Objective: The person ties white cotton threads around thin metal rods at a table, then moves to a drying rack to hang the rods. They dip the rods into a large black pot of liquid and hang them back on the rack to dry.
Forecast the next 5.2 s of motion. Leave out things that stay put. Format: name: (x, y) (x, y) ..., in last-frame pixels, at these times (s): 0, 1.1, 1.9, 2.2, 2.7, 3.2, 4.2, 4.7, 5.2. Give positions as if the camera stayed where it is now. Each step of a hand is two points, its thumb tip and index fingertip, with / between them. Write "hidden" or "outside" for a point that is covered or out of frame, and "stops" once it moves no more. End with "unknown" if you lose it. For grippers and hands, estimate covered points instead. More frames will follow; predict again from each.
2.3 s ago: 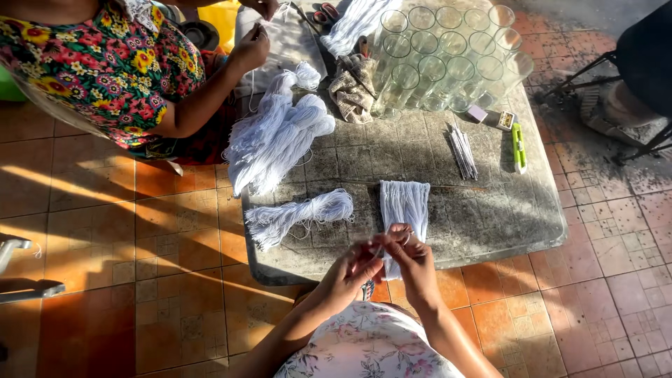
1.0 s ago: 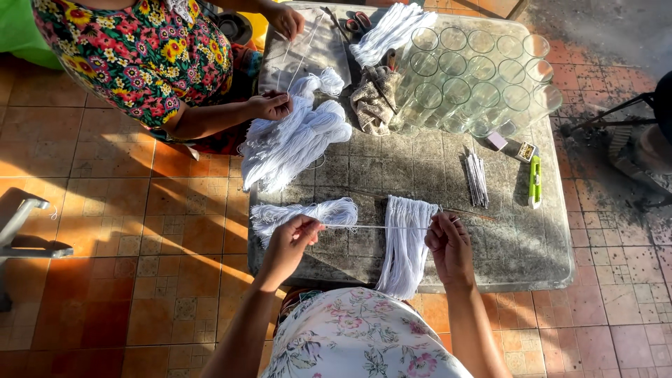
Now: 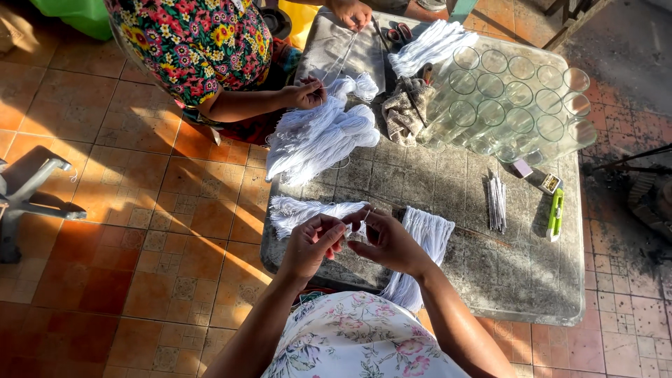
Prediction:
white cotton thread strands: (352, 227) (387, 240) (389, 238) (385, 241) (381, 237) (383, 237) (417, 247) (355, 223) (374, 227)
left hand: (343, 228)/(344, 232) (380, 261)/(377, 267) (387, 238)/(386, 236) (373, 228)/(378, 234) (366, 226)/(370, 233) (375, 234)/(374, 233) (336, 261)/(332, 261) (341, 225)/(343, 222) (339, 224)/(343, 222)
right hand: (349, 245)/(347, 230) (385, 233)/(390, 234) (399, 232)/(395, 238) (397, 236)/(387, 242) (391, 238)/(389, 240) (380, 243)/(382, 245) (469, 222)/(465, 230) (354, 230)/(352, 224) (362, 228)/(365, 225)

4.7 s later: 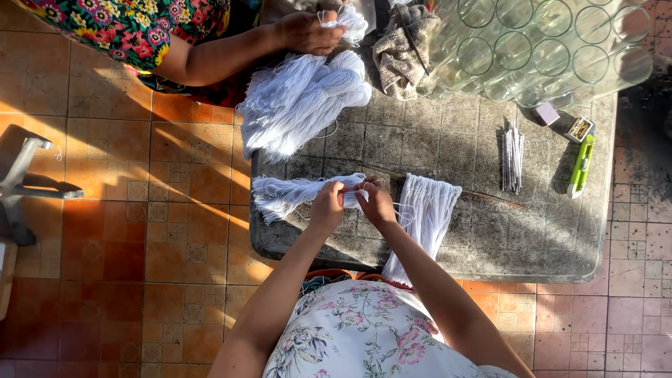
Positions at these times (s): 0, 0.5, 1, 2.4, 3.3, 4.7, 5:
white cotton thread strands: (357, 190) (378, 196) (420, 271) (356, 234) (356, 233) (379, 265) (397, 244)
left hand: (341, 195)/(343, 191) (340, 192)/(344, 188) (359, 193)/(363, 186) (291, 239)/(291, 236) (299, 242)/(292, 235) (364, 267)/(366, 264) (369, 278)/(379, 270)
right hand: (357, 195)/(354, 189) (365, 197)/(368, 194) (422, 277)/(416, 273) (410, 218)/(413, 219) (407, 221)/(411, 225) (369, 275)/(371, 272) (419, 229)/(416, 237)

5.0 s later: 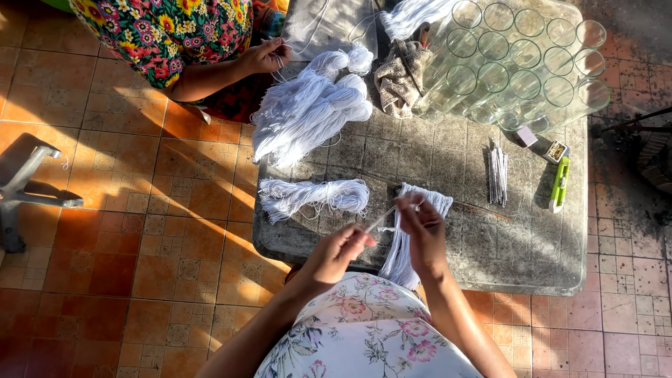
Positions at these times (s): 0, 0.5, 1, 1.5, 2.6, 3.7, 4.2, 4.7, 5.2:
white cotton thread strands: (384, 215) (384, 196) (380, 214) (367, 222) (375, 222) (377, 219) (369, 216) (381, 219) (390, 217)
left hand: (359, 244)/(368, 241) (315, 197)/(311, 200) (368, 212)/(371, 208) (364, 220)/(368, 219) (366, 220)/(369, 221) (367, 221)/(367, 224) (352, 220)/(352, 220) (372, 224)/(370, 226) (388, 234)/(373, 217)
right hand: (403, 202)/(400, 210) (472, 204)/(471, 221) (373, 222)/(374, 214) (359, 229)/(357, 224) (370, 227)/(374, 225) (375, 222)/(366, 214) (369, 219)/(369, 226) (400, 200)/(368, 185) (416, 198)/(384, 183)

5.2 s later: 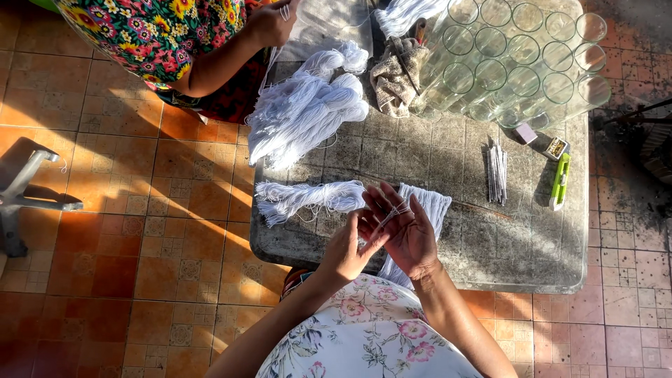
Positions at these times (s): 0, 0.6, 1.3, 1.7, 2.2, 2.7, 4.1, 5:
white cotton thread strands: (388, 217) (393, 220) (363, 227) (352, 217) (363, 221) (409, 220) (334, 236) (330, 234)
left hand: (387, 235)/(372, 218) (386, 234)/(381, 252) (317, 227)/(314, 225) (338, 207)/(341, 204) (335, 203)/(339, 200) (353, 195)/(359, 202) (308, 237)/(304, 236) (286, 232)/(285, 236)
right hand: (414, 198)/(382, 183) (411, 203)/(385, 194) (374, 207)/(378, 205) (349, 210)/(348, 203) (362, 218)/(362, 216) (388, 237)/(379, 230) (342, 246)/(348, 241) (350, 235)/(355, 232)

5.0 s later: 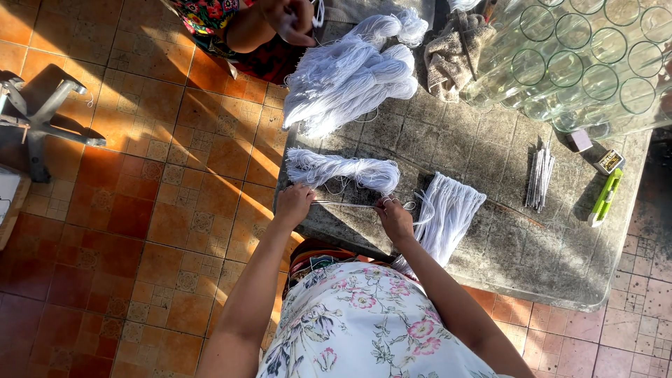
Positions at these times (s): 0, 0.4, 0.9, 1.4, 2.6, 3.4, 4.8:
white cotton thread strands: (355, 205) (370, 200) (461, 206) (427, 199) (436, 219) (430, 217) (422, 215)
left hand: (312, 195)/(310, 199) (345, 206)/(338, 202) (361, 180)/(367, 187) (410, 192)/(409, 193) (431, 243)/(417, 226) (426, 213)/(421, 214) (404, 207)/(404, 205)
right hand: (375, 210)/(379, 208) (351, 217)/(355, 199) (501, 180)/(501, 181) (406, 212)/(414, 205) (432, 218)/(433, 212) (437, 205)/(431, 217) (412, 220)/(412, 237)

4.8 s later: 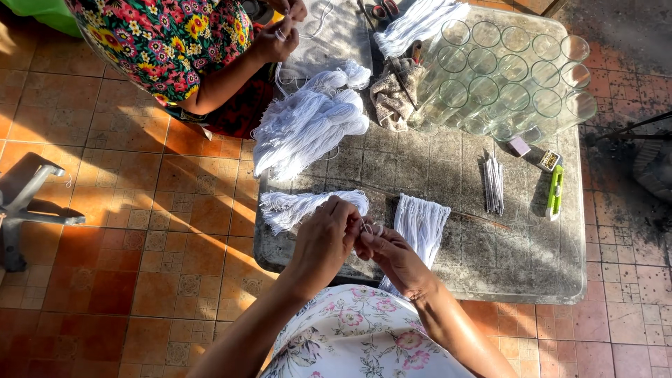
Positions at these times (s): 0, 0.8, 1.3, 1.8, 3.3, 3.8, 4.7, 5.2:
white cotton thread strands: (370, 228) (385, 224) (394, 233) (356, 221) (381, 225) (354, 246) (338, 247) (367, 238)
left hand: (354, 224)/(354, 222) (373, 233)/(369, 235) (335, 263)/(331, 265) (343, 228)/(343, 222) (329, 234)/(340, 228) (307, 245)/(307, 243) (308, 252)/(304, 250) (344, 236)/(353, 238)
right hand: (362, 234)/(365, 249) (410, 209)/(379, 190) (443, 206)/(432, 203) (355, 226)/(356, 219) (415, 219)/(418, 212) (399, 229)/(397, 239) (356, 250)/(356, 248) (373, 209)/(382, 216)

